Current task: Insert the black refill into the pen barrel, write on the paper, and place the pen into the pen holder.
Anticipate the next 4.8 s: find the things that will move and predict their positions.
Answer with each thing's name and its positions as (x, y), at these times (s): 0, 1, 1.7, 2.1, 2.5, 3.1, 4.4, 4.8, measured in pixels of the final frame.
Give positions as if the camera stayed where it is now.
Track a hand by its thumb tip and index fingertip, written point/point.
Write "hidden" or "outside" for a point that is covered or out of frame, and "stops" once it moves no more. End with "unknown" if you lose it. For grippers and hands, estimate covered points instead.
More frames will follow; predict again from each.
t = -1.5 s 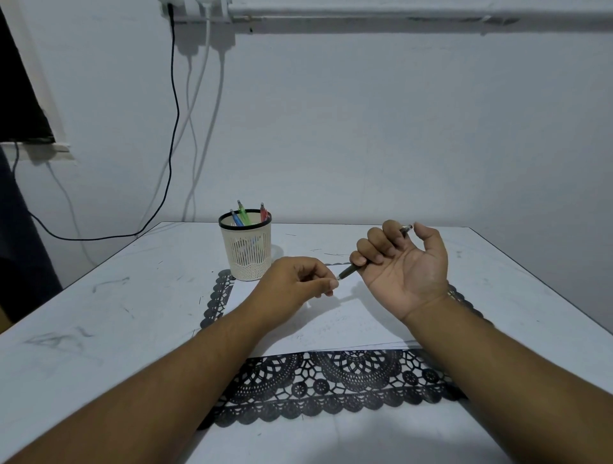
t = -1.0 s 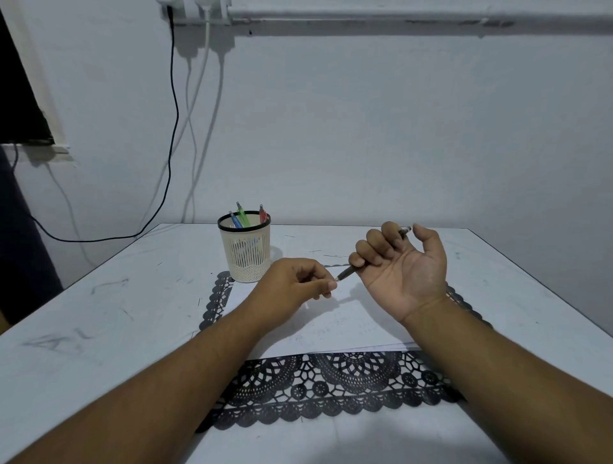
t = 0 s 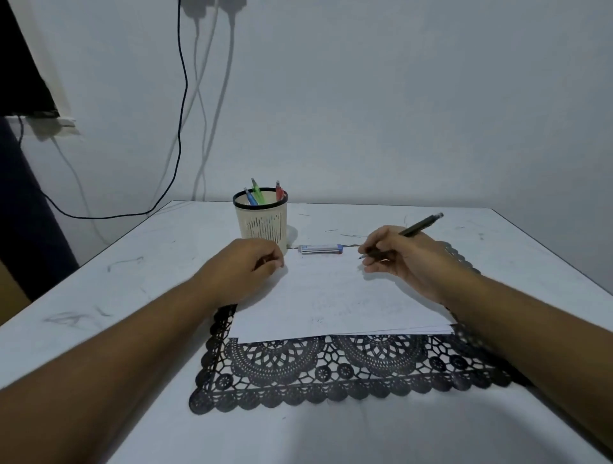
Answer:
black pen: (401, 235) (413, 288) (411, 252) (395, 255) (400, 257) (400, 260) (400, 257) (441, 258)
left hand: (278, 261)/(279, 268) (343, 326)/(362, 298) (368, 291)/(365, 290) (360, 290)/(353, 297) (361, 294)/(356, 299) (359, 294)/(358, 305) (360, 294)/(355, 302) (353, 297)/(364, 288)
right hand: (378, 246)/(366, 249) (385, 318)/(387, 314) (370, 282)/(380, 275) (427, 210)/(419, 236) (430, 222)/(433, 243) (434, 223)/(432, 244) (433, 218)/(412, 251) (397, 280)/(397, 274)

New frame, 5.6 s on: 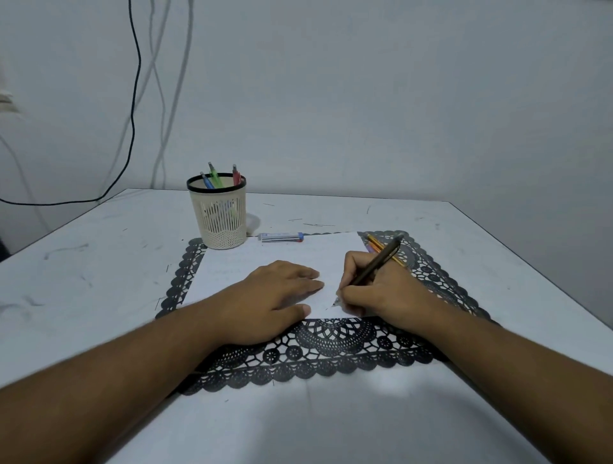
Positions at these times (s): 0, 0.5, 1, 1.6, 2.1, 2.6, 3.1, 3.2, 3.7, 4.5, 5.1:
black pen: (370, 269) (381, 265) (384, 263) (386, 263) (387, 262) (392, 262) (393, 262) (393, 261) (397, 256) (349, 197) (238, 139)
left hand: (310, 306)/(324, 279) (310, 306)/(325, 280) (310, 305)/(324, 281) (311, 305)/(325, 280) (310, 304)/(325, 278) (310, 304)/(325, 278) (309, 304)/(325, 279) (310, 304)/(325, 279) (310, 304)/(325, 279) (226, 183)/(184, 153) (232, 226)/(195, 183)
right hand: (341, 294)/(349, 290) (349, 291)/(359, 287) (353, 289)/(365, 287) (355, 291)/(368, 289) (356, 290)/(368, 289) (361, 287)/(378, 286) (362, 285)/(378, 286) (363, 286)/(380, 286) (367, 281)/(379, 282) (333, 202)/(343, 188) (239, 134)/(240, 100)

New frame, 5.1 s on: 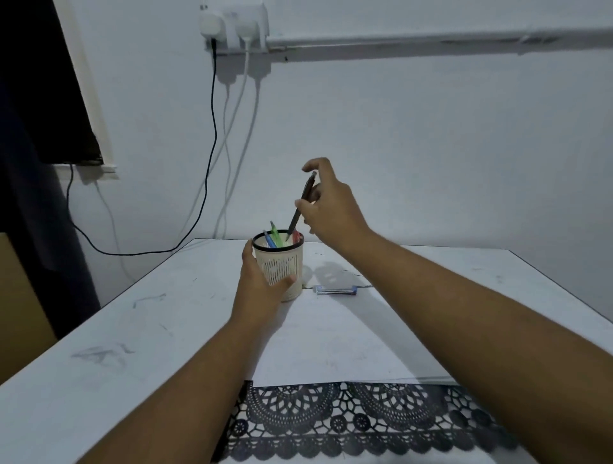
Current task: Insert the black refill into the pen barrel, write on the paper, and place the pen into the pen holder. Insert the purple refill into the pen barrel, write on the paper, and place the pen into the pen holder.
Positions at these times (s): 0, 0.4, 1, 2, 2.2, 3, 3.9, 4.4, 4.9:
black pen: (301, 206) (283, 229) hidden hidden hidden hidden hidden hidden hidden
purple pen: (448, 327) (448, 327) (448, 327) (448, 327) (448, 330) (351, 330) (338, 318) stops
left hand: (290, 280)/(259, 241) (291, 280)/(262, 240) (316, 264)/(310, 252) (339, 315)/(324, 328) (339, 316)/(324, 329) (349, 327)/(349, 326) (340, 317)/(340, 321) (344, 325)/(349, 321) (347, 321)/(349, 321)
right hand: (302, 201)/(304, 173) (284, 226)/(278, 225) (339, 266)/(343, 270) (430, 296)/(450, 306) (437, 307)/(453, 313) (351, 319)/(357, 330) (375, 311)/(367, 319) (364, 317)/(364, 325) (363, 318)/(364, 325)

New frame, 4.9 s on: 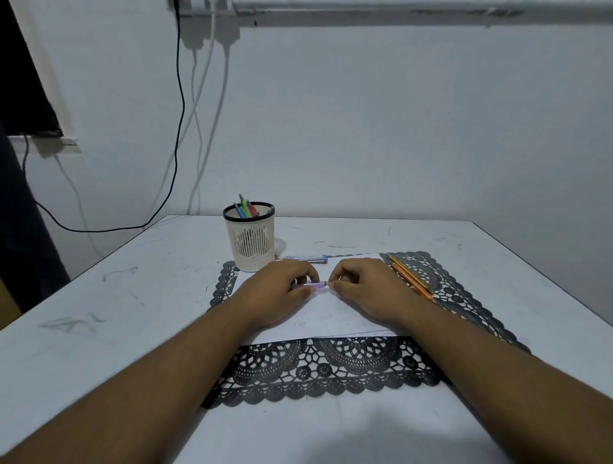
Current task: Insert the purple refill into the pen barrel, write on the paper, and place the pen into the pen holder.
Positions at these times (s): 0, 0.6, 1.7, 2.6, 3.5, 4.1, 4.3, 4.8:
small pen end cap: (329, 283) (337, 285) (358, 317) (318, 282) stops
left hand: (316, 285)/(318, 285) (312, 287)/(315, 287) (304, 288)/(317, 285) (290, 293)/(294, 291) (305, 291)/(303, 282) (306, 259)/(310, 234) (305, 257)/(308, 246) (303, 258)/(309, 248)
right hand: (331, 282)/(331, 288) (340, 280)/(335, 285) (356, 317)/(355, 305) (325, 265)/(323, 272) (320, 260)/(321, 258) (323, 258)/(324, 249) (327, 254)/(326, 242) (330, 258)/(328, 256)

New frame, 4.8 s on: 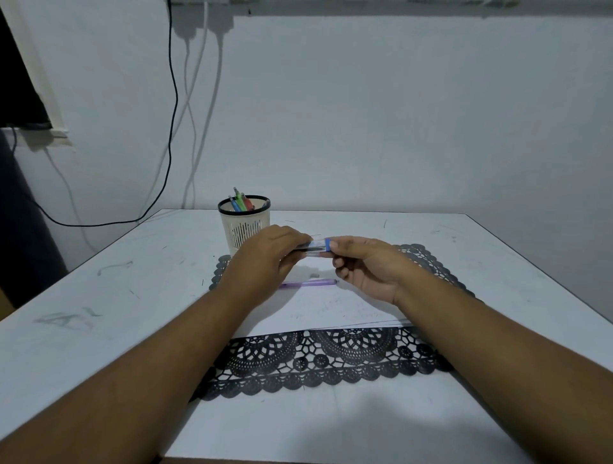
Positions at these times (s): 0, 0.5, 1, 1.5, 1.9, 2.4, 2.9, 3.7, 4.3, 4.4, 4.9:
clear refill case with blue cap: (310, 246) (308, 240) (307, 239) (304, 245) (303, 248) (304, 249) (305, 251) (310, 254) (297, 239) stops
thin refill lead: hidden hidden hidden hidden hidden (321, 244) (319, 242) (335, 229) (328, 238) stops
left hand: (300, 251)/(306, 240) (297, 248)/(304, 235) (310, 244)/(309, 233) (306, 254)/(303, 242) (305, 258)/(304, 247) (308, 260)/(306, 251) (306, 262)/(305, 253) (309, 266)/(311, 254) (301, 250)/(291, 220) (302, 251)/(291, 220) (303, 249)/(300, 222)
right hand: (326, 250)/(325, 248) (326, 244)/(325, 243) (322, 252)/(317, 249) (328, 245)/(327, 246) (327, 244)/(327, 240) (329, 236)/(333, 240) (330, 235)/(331, 236) (344, 219)/(347, 222) (342, 234)/(341, 226) (342, 235)/(343, 226) (342, 239)/(340, 231)

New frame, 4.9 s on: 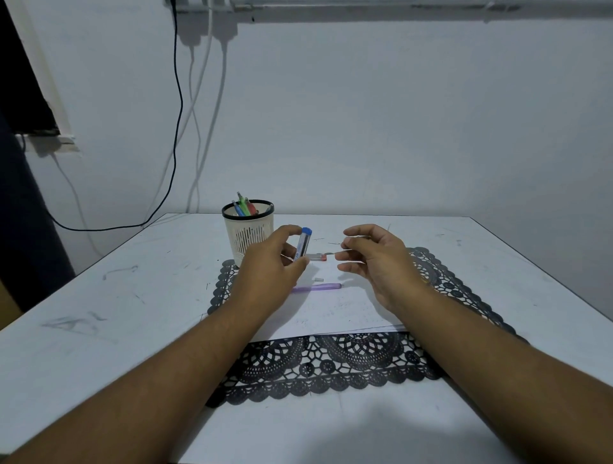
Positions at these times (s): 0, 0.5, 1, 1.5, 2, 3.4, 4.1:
purple pen: (308, 288) (308, 288) (308, 288) (319, 287) (314, 278) (315, 261) (316, 260)
clear refill case with blue cap: (302, 245) (308, 245) (312, 254) (318, 255) (318, 255) hidden hidden
thin refill lead: (329, 242) (339, 244) (354, 239) (349, 243) (346, 245) stops
left hand: (307, 253)/(304, 227) (300, 246)/(303, 245) (304, 251)/(303, 258) (321, 275)/(319, 271) (313, 275)/(310, 278) (317, 261)/(319, 266) (316, 260)/(319, 266)
right hand: (346, 243)/(344, 236) (357, 240)/(356, 235) (368, 234)/(366, 231) (365, 239)/(364, 237) (363, 239)/(362, 236) (353, 238)/(352, 237) (353, 239)/(353, 236)

